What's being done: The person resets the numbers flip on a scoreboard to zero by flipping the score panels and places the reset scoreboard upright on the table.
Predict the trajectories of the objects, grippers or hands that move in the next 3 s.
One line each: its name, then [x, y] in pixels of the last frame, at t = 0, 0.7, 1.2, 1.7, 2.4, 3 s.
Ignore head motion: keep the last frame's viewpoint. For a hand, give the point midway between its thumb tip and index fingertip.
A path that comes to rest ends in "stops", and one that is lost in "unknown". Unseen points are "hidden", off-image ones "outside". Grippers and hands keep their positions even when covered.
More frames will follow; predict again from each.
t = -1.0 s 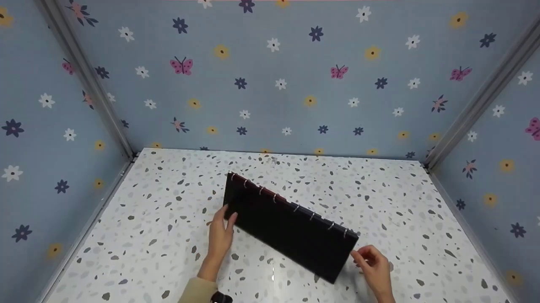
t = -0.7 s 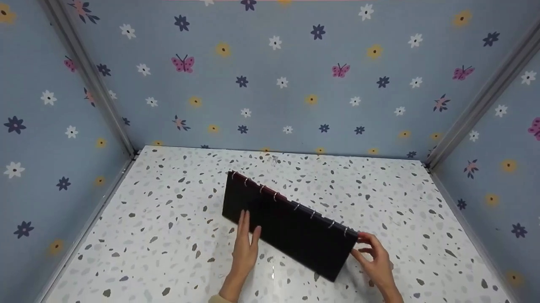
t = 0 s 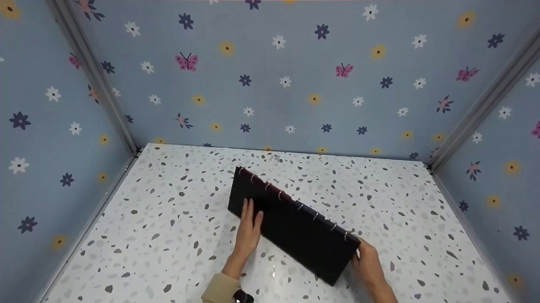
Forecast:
flip scoreboard with red and blue number panels: [293, 226] [290, 225] [288, 224] [289, 223] [299, 227] [306, 234]
left hand: [250, 201] [258, 178] [288, 231] [302, 261] [273, 271] [251, 258]
right hand: [343, 239] [324, 262] [323, 261] [328, 226] [332, 199] [334, 186]

